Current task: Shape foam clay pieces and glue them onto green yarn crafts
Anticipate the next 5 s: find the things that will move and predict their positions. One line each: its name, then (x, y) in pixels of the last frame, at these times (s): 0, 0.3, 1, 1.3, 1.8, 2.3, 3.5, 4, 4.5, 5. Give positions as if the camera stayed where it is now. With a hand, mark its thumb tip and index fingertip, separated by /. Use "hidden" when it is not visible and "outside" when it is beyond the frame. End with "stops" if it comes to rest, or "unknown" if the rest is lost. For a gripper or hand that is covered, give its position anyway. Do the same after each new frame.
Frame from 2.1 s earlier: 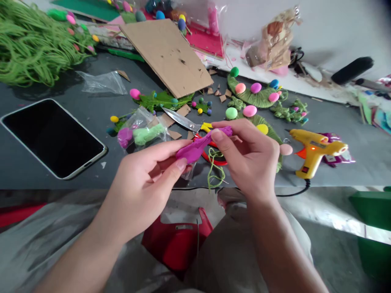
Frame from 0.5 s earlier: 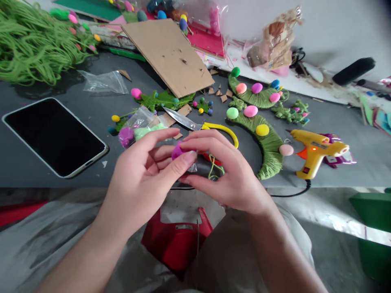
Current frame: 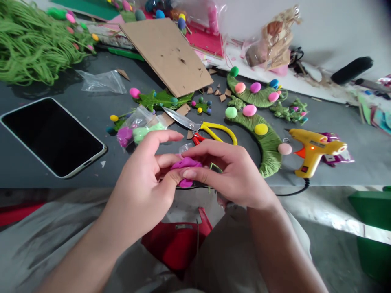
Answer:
purple foam clay piece: (186, 169) (182, 164) (185, 159) (191, 155) (192, 152) (184, 155) (200, 143) (203, 143) (209, 164) (210, 161)
clear zip bag of purple clay: (125, 135) (125, 135) (125, 135) (125, 135) (125, 135) (125, 135) (132, 147) (172, 153) (177, 155) (183, 154)
left hand: (192, 168)/(183, 138) (189, 160)/(182, 147) (197, 166)/(190, 142) (197, 160)/(190, 144) (188, 159)/(197, 134) (179, 142)/(182, 135) (153, 142)/(143, 116) (173, 165)/(182, 132) (184, 168)/(191, 134) (198, 169)/(195, 130)
right hand: (180, 179)/(179, 162) (208, 140)/(207, 139) (189, 159)/(182, 160) (197, 148)/(195, 147) (195, 156)/(194, 152) (183, 190)/(187, 144) (197, 142)/(194, 136) (195, 143)/(192, 136) (194, 155)/(195, 163) (194, 153)/(197, 161)

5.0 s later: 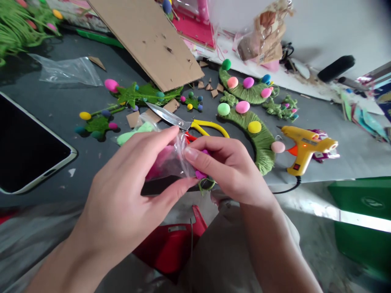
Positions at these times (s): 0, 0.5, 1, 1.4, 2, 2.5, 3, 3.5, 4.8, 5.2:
purple foam clay piece: (201, 167) (209, 145) (191, 154) (178, 159) hidden hidden hidden hidden hidden hidden
clear zip bag of purple clay: (166, 163) (162, 161) (166, 161) (164, 164) (163, 168) (167, 161) (172, 168) (167, 171) (171, 161) (145, 98)
left hand: (188, 175)/(183, 131) (187, 169)/(182, 136) (190, 172)/(181, 137) (189, 171)/(177, 135) (178, 168)/(176, 140) (183, 172)/(167, 128) (166, 157)/(170, 159) (152, 152)/(157, 172) (173, 126)/(168, 148) unknown
right hand: (181, 160)/(186, 167) (214, 134)/(197, 127) (197, 155)/(187, 145) (189, 155)/(184, 158) (171, 186)/(164, 168) (175, 160)/(175, 156) (171, 161)/(176, 163) (161, 157)/(169, 167) (174, 138)/(184, 155) outside/(128, 51)

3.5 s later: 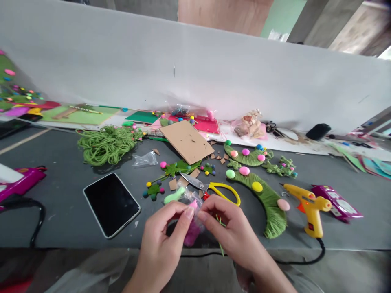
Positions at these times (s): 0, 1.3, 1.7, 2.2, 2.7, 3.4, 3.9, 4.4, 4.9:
clear zip bag of purple clay: (192, 226) (194, 217) (178, 166) (139, 119) (139, 119) (139, 119) (139, 119) (139, 119) hidden
clear zip bag of bright green clay: hidden hidden hidden hidden (154, 120) (212, 211) (195, 199) (209, 203) (216, 209)
left hand: (193, 210)/(193, 224) (203, 196)/(199, 207) (130, 103)/(126, 98) (131, 106)/(126, 102) (151, 119)/(151, 121) (217, 224)/(209, 206) (198, 203)/(193, 196) (212, 222)/(203, 193) (215, 234)/(218, 221)
right hand: (197, 213)/(200, 220) (203, 201)/(208, 212) (180, 148)/(182, 159) (171, 213)/(163, 196) (229, 197)/(222, 193) (210, 219)/(222, 225) (201, 224)/(199, 218) (214, 207)/(224, 222) (206, 217)/(216, 231)

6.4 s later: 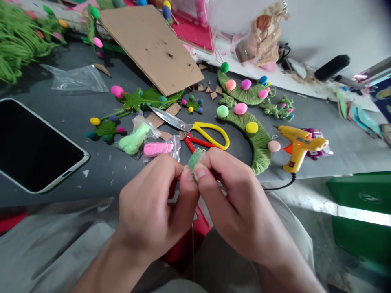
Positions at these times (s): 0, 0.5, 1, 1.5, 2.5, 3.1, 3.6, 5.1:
clear zip bag of bright green clay: (196, 160) (192, 167) (188, 174) (191, 175) (191, 165) (192, 163) (192, 173) (180, 178)
left hand: (180, 171)/(179, 190) (184, 193)/(191, 190) (189, 184)/(190, 156) (187, 179)/(201, 159) (190, 175)/(184, 146) (188, 166)/(185, 150) (191, 175)/(194, 160) (196, 177)/(189, 164)
right hand: (197, 175)/(211, 193) (210, 179)/(218, 193) (214, 168)/(228, 172) (200, 177)/(197, 175) (205, 163)/(201, 165) (212, 158)/(211, 167) (200, 176)/(199, 166) (200, 187)/(193, 177)

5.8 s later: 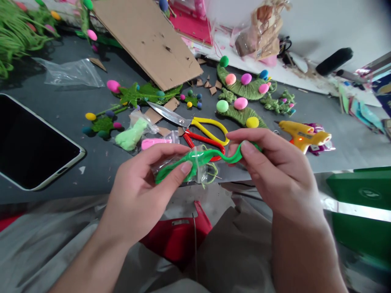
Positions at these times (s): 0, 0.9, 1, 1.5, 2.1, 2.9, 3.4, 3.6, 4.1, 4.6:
clear zip bag of bright green clay: (180, 167) (180, 162) (185, 164) (190, 171) (189, 181) (190, 177) (192, 182) (193, 183) (191, 172) hidden
bright green foam clay piece: (239, 152) (234, 153) (235, 156) (233, 163) (226, 175) (220, 178) (230, 170) (234, 167) (244, 159) (225, 173)
left hand: (190, 165)/(187, 152) (189, 160)/(184, 147) (193, 162)/(189, 149) (201, 174)/(199, 155) (204, 186)/(206, 162) (194, 178)/(201, 162) (195, 177)/(207, 168) (199, 179)/(208, 164) (192, 176)/(198, 154) (221, 189)/(220, 165)
right hand: (242, 144)/(229, 137) (222, 150)/(216, 148) (220, 154)/(215, 152) (211, 162)/(210, 161) (204, 182)/(199, 174) (202, 181)/(197, 178) (207, 184)/(195, 195) (209, 181)/(191, 186) (224, 158)/(224, 154) (228, 156)/(207, 149)

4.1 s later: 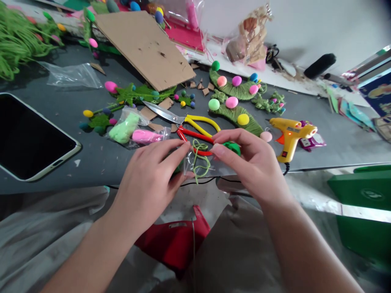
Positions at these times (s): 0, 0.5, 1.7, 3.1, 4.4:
clear zip bag of bright green clay: (184, 165) hidden hidden (162, 159) (164, 167)
bright green foam clay piece: (231, 148) (213, 161) (204, 145) (189, 168) (127, 168)
left hand: (185, 169)/(190, 147) (210, 177)/(208, 153) (203, 167)/(197, 145) (200, 175)/(187, 155) (163, 164)/(159, 148)
right hand: (212, 147)/(213, 145) (214, 143)/(196, 139) (218, 145)/(223, 141) (196, 175)/(182, 154) (195, 174)/(190, 174)

